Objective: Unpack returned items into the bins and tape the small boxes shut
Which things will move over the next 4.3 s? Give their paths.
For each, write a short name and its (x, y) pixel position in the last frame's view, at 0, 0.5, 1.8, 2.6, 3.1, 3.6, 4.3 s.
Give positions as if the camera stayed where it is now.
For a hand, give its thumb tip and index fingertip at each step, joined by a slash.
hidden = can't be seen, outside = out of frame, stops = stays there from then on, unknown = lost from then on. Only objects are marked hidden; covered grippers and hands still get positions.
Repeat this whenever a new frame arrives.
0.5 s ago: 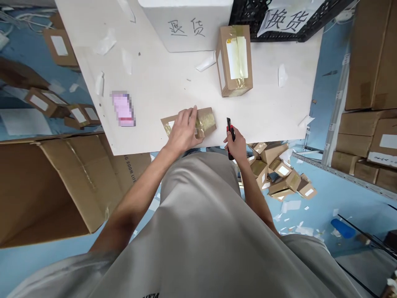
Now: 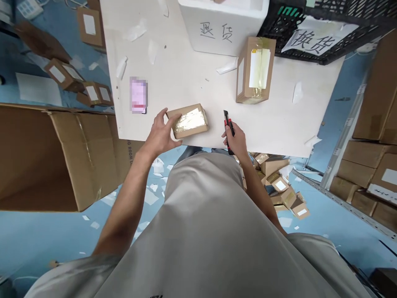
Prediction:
small flat taped cardboard box: (187, 122) (188, 123) (188, 124) (180, 125) (171, 124) (193, 121) (194, 122)
red and black utility knife: (229, 128) (213, 129) (208, 129) (214, 132) (208, 128) (218, 130) (185, 125)
left hand: (190, 142)/(181, 116) (201, 113)/(199, 105) (199, 115)/(202, 108) (181, 121)/(183, 114) (161, 137)/(160, 126) (175, 126)/(176, 122) (181, 128)/(181, 122)
right hand: (226, 123)/(222, 127) (208, 124)/(206, 125) (206, 133)/(212, 125) (211, 131)/(210, 130) (205, 123)/(204, 122) (215, 131)/(215, 129) (186, 129)/(186, 127)

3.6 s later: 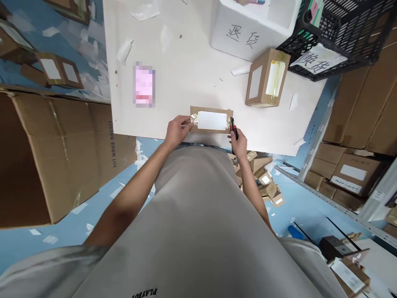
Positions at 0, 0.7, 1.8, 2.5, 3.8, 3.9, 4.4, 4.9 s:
small flat taped cardboard box: (212, 120) (212, 121) (210, 123) (209, 123) (208, 122) (207, 122) (211, 119) (206, 114)
red and black utility knife: (234, 130) (205, 124) (250, 126) (242, 134) (245, 141) (247, 142) (245, 135) (233, 131)
left hand: (194, 123)/(193, 119) (197, 126)/(197, 119) (195, 125)/(194, 118) (226, 129)/(227, 118) (233, 137)/(232, 119) (231, 135)/(234, 117) (208, 137)/(205, 109) (226, 121)/(226, 107)
right hand: (234, 131)/(230, 129) (209, 127)/(204, 125) (244, 127)/(238, 127) (237, 133)/(234, 131) (240, 140)/(238, 140) (243, 139)/(240, 140) (242, 129)/(237, 129) (225, 128)/(228, 120)

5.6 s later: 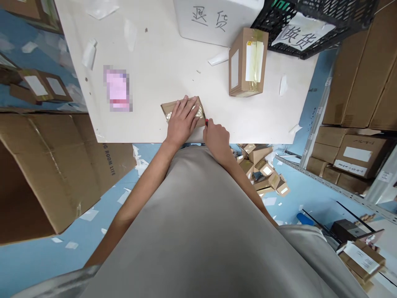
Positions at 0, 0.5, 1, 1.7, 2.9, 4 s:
small flat taped cardboard box: (184, 113) (183, 113) (183, 114) (209, 109) (203, 120) (204, 112)
red and black utility knife: (207, 124) (228, 123) (242, 127) stops
right hand: (206, 125)/(208, 122) (225, 124)/(227, 120) (219, 114)/(218, 106) (228, 113)/(225, 110) (219, 120)/(220, 107) (215, 108)/(211, 107)

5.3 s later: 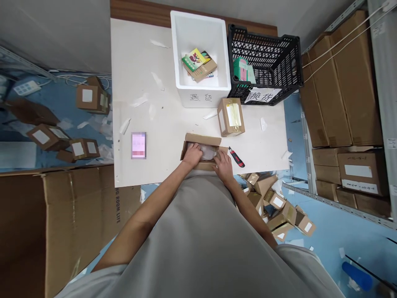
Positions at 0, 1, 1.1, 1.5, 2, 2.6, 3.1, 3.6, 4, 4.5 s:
white translucent wrapping sleeve: (208, 153) (203, 146) (197, 146) (181, 157) (161, 163) (135, 176) (162, 155) (204, 147) (215, 140) (211, 136)
salmon-pink booklet: hidden hidden (211, 142) (198, 145) (178, 150) (163, 161) (167, 151) (200, 149) (209, 144) (203, 142)
left hand: (199, 155)/(200, 156) (199, 147)/(203, 149) (197, 147)/(200, 148) (189, 153)/(193, 149) (151, 155)/(155, 148) (148, 154)/(160, 154) (146, 147)/(152, 146) (182, 147)/(181, 136) (189, 146)/(191, 146) (187, 142)/(189, 144)
right hand: (213, 165)/(213, 158) (207, 155)/(203, 147) (208, 153)/(203, 148) (199, 151)/(195, 148) (196, 154)/(194, 152) (167, 161)/(173, 144) (184, 162)/(185, 147) (192, 166)/(178, 157) (208, 162)/(202, 156) (211, 146)/(210, 151)

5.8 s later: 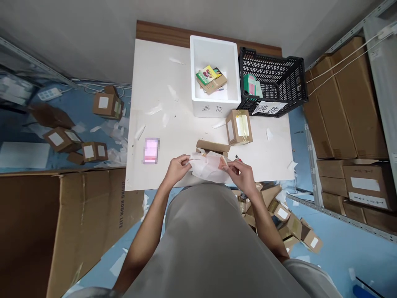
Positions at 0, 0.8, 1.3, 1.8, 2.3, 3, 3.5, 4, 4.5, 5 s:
small flat taped cardboard box: (211, 154) (211, 154) (211, 154) (211, 154) (211, 154) (210, 160) (208, 161) (200, 171) stops
white translucent wrapping sleeve: (208, 167) (189, 155) (224, 99) (230, 151) (211, 151) (206, 161) (206, 161) hidden hidden hidden
salmon-pink booklet: (216, 163) (231, 158) (262, 155) (279, 161) (221, 162) (216, 156) (209, 160) (200, 163) (179, 154) (182, 166)
left hand: (195, 162)/(196, 161) (173, 155)/(175, 152) (205, 110)/(202, 107) (209, 146)/(212, 146) (205, 160)/(208, 152) (194, 156)/(196, 148) (191, 158)/(194, 150) (190, 164)/(190, 163) (163, 161)/(172, 157) (157, 165)/(166, 159)
right hand: (224, 166)/(224, 169) (244, 161)/(247, 168) (278, 164)/(274, 172) (294, 171)/(289, 180) (229, 166)/(230, 170) (222, 157)/(223, 161) (213, 159)/(213, 162) (211, 153)/(209, 155) (190, 160)/(196, 157) (197, 161)/(196, 156)

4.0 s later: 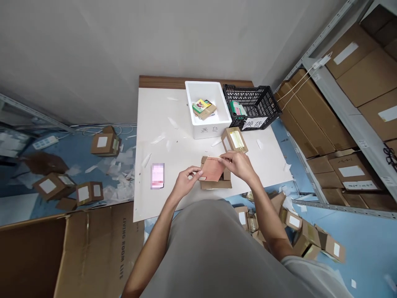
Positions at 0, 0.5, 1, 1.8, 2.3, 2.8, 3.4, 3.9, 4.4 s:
salmon-pink booklet: (212, 170) (196, 163) (201, 170) (192, 169) (198, 174) (189, 169) (196, 171) (190, 176) (189, 172)
left hand: (204, 171)/(203, 173) (187, 168)/(189, 167) (184, 171)/(187, 168) (191, 180)/(192, 173) (183, 181)/(188, 174) (185, 178)/(184, 173) (182, 176)/(178, 164) (173, 177)/(176, 176) (172, 176)/(174, 175)
right hand: (220, 159)/(218, 162) (207, 165)/(208, 164) (214, 162)/(210, 162) (188, 178)/(191, 170) (206, 172)/(203, 170) (196, 175)/(198, 165) (205, 172)/(201, 166) (202, 174)/(201, 171) (201, 170)/(203, 165)

